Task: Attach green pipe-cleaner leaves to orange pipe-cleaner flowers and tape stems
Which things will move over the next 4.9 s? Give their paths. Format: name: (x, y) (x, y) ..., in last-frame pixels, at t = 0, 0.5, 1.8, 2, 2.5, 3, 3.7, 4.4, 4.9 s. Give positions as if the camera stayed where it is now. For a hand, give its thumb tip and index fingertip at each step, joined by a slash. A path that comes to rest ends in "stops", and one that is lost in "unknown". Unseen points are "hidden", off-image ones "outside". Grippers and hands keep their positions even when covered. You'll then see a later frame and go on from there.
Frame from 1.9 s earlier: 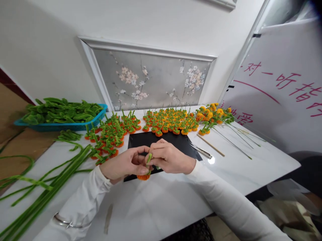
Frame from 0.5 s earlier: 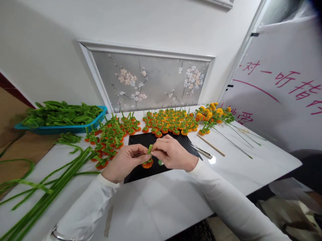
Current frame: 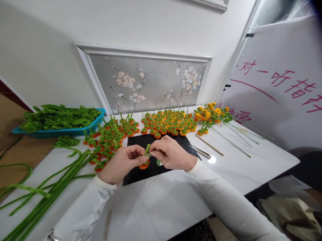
orange pipe-cleaner flower with green stem: (144, 163) (144, 167) (139, 157) (144, 165) (144, 167) (144, 169) (148, 163) (143, 170) (140, 174)
left hand: (149, 157)/(145, 158) (151, 159)/(147, 161) (154, 158)/(150, 154) (152, 159)/(149, 155) (151, 159)/(149, 160) (149, 154)/(151, 155) (152, 155)/(147, 148) (151, 158)/(148, 155) (150, 165)/(148, 158)
right hand: (153, 153)/(152, 154) (152, 153)/(148, 148) (155, 154)/(150, 157) (153, 154)/(147, 149) (152, 155)/(146, 150) (154, 155)/(152, 158) (153, 152)/(150, 148) (153, 151)/(150, 156) (152, 156)/(149, 162)

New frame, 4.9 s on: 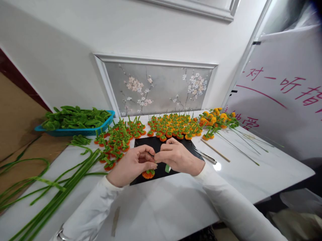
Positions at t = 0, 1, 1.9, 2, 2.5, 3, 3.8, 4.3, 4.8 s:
orange pipe-cleaner flower with green stem: (148, 173) (150, 171) (148, 169) (148, 169) (148, 171) (146, 159) (148, 166) (145, 157) (147, 160)
left hand: (158, 165)/(156, 158) (158, 162)/(158, 152) (157, 156)/(156, 148) (157, 156)/(156, 147) (158, 158)/(158, 147) (159, 160)/(159, 148) (157, 155)/(157, 150) (154, 157)/(156, 153) (156, 161)/(159, 153)
right hand: (160, 157)/(156, 162) (161, 156)/(159, 159) (162, 153)/(154, 147) (160, 155)/(155, 146) (159, 159)/(155, 158) (159, 153)/(158, 157) stops

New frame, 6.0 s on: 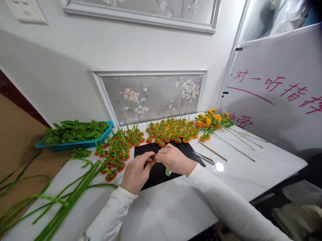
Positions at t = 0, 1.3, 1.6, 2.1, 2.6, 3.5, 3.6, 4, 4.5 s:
orange pipe-cleaner flower with green stem: hidden (150, 179) (153, 177) (157, 174) (153, 179) (154, 183) (154, 179) (149, 175) (150, 176)
roll of green floral tape: (168, 172) (165, 164) (174, 157) (163, 155) (163, 155) (163, 155) (163, 155) (163, 155) hidden
metal thread snips: (204, 158) (204, 158) (204, 158) (201, 152) (157, 165) (162, 161) (172, 152) (179, 154) (188, 158)
left hand: (153, 162)/(156, 155) (160, 160)/(157, 165) (157, 159)/(156, 161) (156, 160)/(153, 159) (154, 163)/(151, 161) (157, 166)/(154, 162) (156, 165)/(151, 160) (154, 162)/(150, 154) (155, 164)/(151, 152)
right hand: (157, 160)/(158, 162) (161, 157)/(156, 152) (165, 151)/(160, 146) (206, 154)/(206, 155) (158, 162)/(160, 175) (166, 153)/(164, 163) (172, 152)/(172, 153) (176, 154)/(174, 151) (152, 161)/(154, 162)

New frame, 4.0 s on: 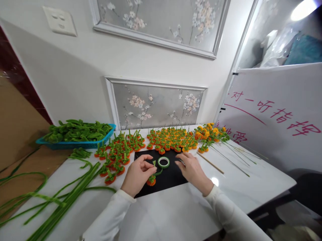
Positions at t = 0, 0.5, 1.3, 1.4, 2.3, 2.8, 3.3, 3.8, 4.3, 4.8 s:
orange pipe-cleaner flower with green stem: (151, 179) (152, 181) (155, 181) (154, 181) (157, 187) (157, 181) (156, 186) (155, 185) (159, 182) (159, 185)
metal thread snips: (181, 161) (191, 166) stops
left hand: (157, 167)/(153, 159) (158, 168)/(155, 157) (161, 170)/(158, 159) (161, 169)/(158, 161) (162, 171)/(160, 158) (162, 170)/(160, 155) (162, 171)/(160, 156) (162, 170)/(158, 154) (163, 173)/(159, 155) (163, 171)/(157, 153)
right hand: (177, 162)/(176, 158) (155, 165)/(157, 167) (157, 162)/(159, 166) (156, 163)/(159, 167) (159, 165)/(158, 169) (160, 162)/(161, 167) (159, 162)/(159, 167) (162, 160)/(156, 162) (158, 165)/(160, 171) (162, 158)/(156, 164)

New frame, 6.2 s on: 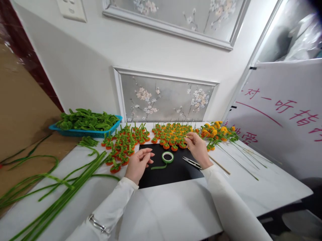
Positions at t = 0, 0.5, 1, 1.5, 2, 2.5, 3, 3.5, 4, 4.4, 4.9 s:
roll of green floral tape: (168, 157) (168, 157) (166, 157) (177, 151) (182, 165) (168, 160) (166, 164) (164, 157) hidden hidden hidden
orange pipe-cleaner flower with green stem: (115, 168) (115, 168) (115, 168) (115, 168) (115, 168) (116, 169) (116, 169) (152, 156) (158, 158) (157, 156) (156, 156)
left hand: (152, 153)/(152, 151) (153, 154)/(153, 152) (155, 159)/(156, 156) (155, 163)/(156, 159) (155, 163)/(156, 159) (126, 160)/(128, 157) (124, 167)/(122, 167) (159, 153)/(155, 153) (162, 163)/(162, 156) (161, 161)/(159, 155) (160, 160)/(158, 154)
right hand: (186, 138)/(185, 136) (182, 161)/(181, 160) (168, 154)/(159, 155) (180, 153)/(177, 149) (185, 165)/(179, 163) (168, 160)/(168, 161) (165, 161)/(164, 164) (163, 157)/(161, 157) (163, 156)/(160, 157) (162, 158)/(162, 155) (162, 159)/(160, 153)

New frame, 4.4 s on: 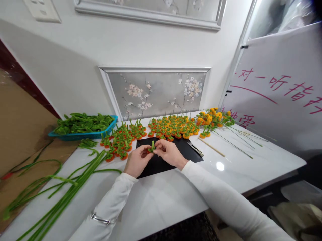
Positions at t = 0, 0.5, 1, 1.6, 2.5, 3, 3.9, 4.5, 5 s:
orange pipe-cleaner flower with green stem: (151, 149) (151, 149) (151, 149) (152, 151) (153, 155) stops
left hand: (154, 153)/(153, 148) (154, 152)/(152, 148) (154, 152)/(152, 147) (153, 149)/(153, 149) (153, 150)/(155, 150) (153, 150)/(150, 149) (156, 155)/(155, 154) (150, 147)/(153, 149) (153, 150)/(153, 149)
right hand: (155, 150)/(155, 148) (155, 151)/(153, 145) (155, 150)/(153, 142) (155, 151)/(152, 145) (155, 152)/(155, 154) stops

